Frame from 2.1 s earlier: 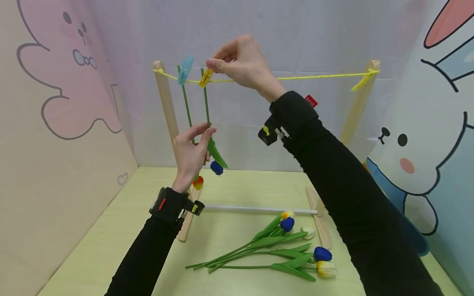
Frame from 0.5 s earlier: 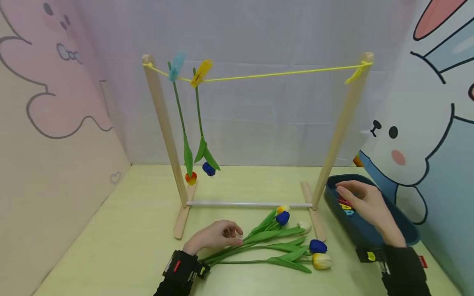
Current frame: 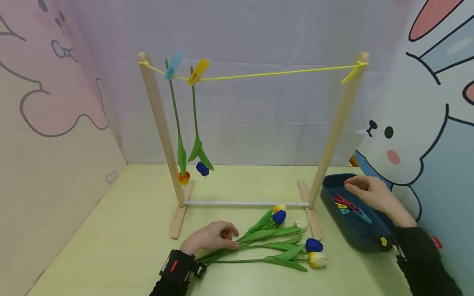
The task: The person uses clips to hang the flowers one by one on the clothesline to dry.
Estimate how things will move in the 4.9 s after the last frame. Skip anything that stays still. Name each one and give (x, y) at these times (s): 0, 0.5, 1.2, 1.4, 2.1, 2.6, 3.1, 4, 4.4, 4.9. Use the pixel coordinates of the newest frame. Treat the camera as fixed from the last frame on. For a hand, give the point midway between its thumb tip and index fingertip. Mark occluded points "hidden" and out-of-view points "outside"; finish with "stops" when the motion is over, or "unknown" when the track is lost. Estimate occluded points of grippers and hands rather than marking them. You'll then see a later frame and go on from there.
teal clothespin: (345, 211) (345, 211) hidden hidden hidden (344, 209) (335, 199) (314, 177) (302, 179) (303, 183)
right hand: (344, 186) (339, 201) (341, 211) (341, 212) (345, 213) (342, 212) (347, 191) (306, 175) (292, 175) (291, 179)

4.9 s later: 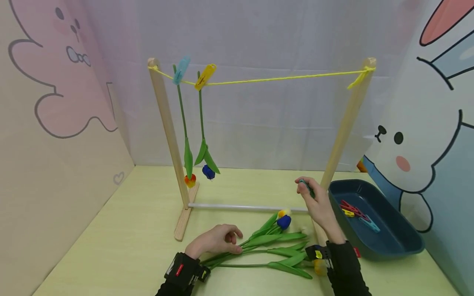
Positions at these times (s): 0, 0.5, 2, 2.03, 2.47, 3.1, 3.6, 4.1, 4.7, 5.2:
yellow-and-white tulip: (250, 238) (250, 238) (248, 239) (248, 239) (246, 238) (240, 230) (237, 225) (238, 210) (237, 198) (230, 192)
teal clothespin: (308, 187) (307, 185) hidden hidden (313, 182) (314, 182) (316, 182) (318, 180) (324, 177) (324, 177)
left hand: (241, 246) (239, 252) (236, 250) (236, 249) (237, 246) (229, 236) (225, 228) (226, 215) (225, 204) (216, 196)
right hand: (296, 184) (300, 183) (306, 183) (306, 183) (307, 183) (307, 182) (309, 182) (312, 181) (319, 178) (319, 178)

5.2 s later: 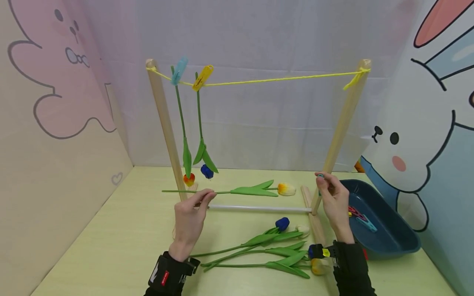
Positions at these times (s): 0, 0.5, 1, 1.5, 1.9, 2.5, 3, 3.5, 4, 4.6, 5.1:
yellow-and-white tulip: (228, 192) (220, 188) (216, 195) (219, 187) (220, 177) (221, 164) (223, 157) (225, 150) (226, 146) stops
teal clothespin: (321, 177) (319, 181) (318, 184) (313, 184) (307, 180) (299, 163) (290, 144) (278, 123) (265, 90) (241, 75) (230, 76)
left hand: (214, 196) (207, 189) (203, 188) (209, 181) (217, 172) (220, 158) (223, 147) (223, 139) (225, 135) stops
right hand: (316, 177) (316, 178) (316, 178) (310, 177) (308, 173) (303, 159) (292, 139) (280, 120) (267, 83) (241, 62) (233, 61)

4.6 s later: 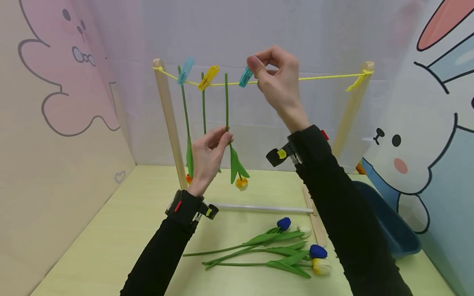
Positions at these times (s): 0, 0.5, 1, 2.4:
teal clothespin: (247, 76) (236, 76) (232, 79) (230, 81)
right hand: (247, 62) (239, 62) (235, 65) (229, 67)

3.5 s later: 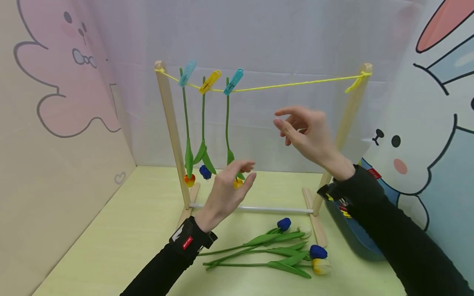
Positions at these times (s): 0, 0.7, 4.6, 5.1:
light blue clothespin: hidden (368, 224) hidden (361, 202)

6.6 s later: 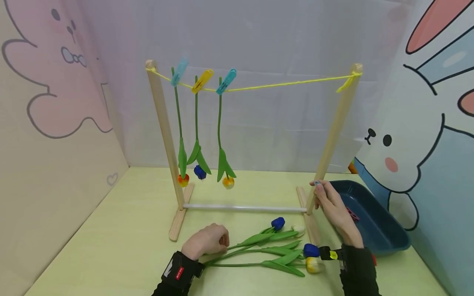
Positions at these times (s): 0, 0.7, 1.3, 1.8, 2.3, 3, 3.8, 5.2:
blue tulip: (238, 245) (238, 245) (237, 242) (236, 237) (237, 226) (239, 204) (227, 192) (205, 189)
left hand: (225, 249) (224, 251) (223, 248) (222, 241) (223, 229) (225, 210) (212, 193) (188, 182)
right hand: (312, 186) (316, 186) (317, 186) (317, 186) (318, 186) (321, 185) (320, 185) (323, 178)

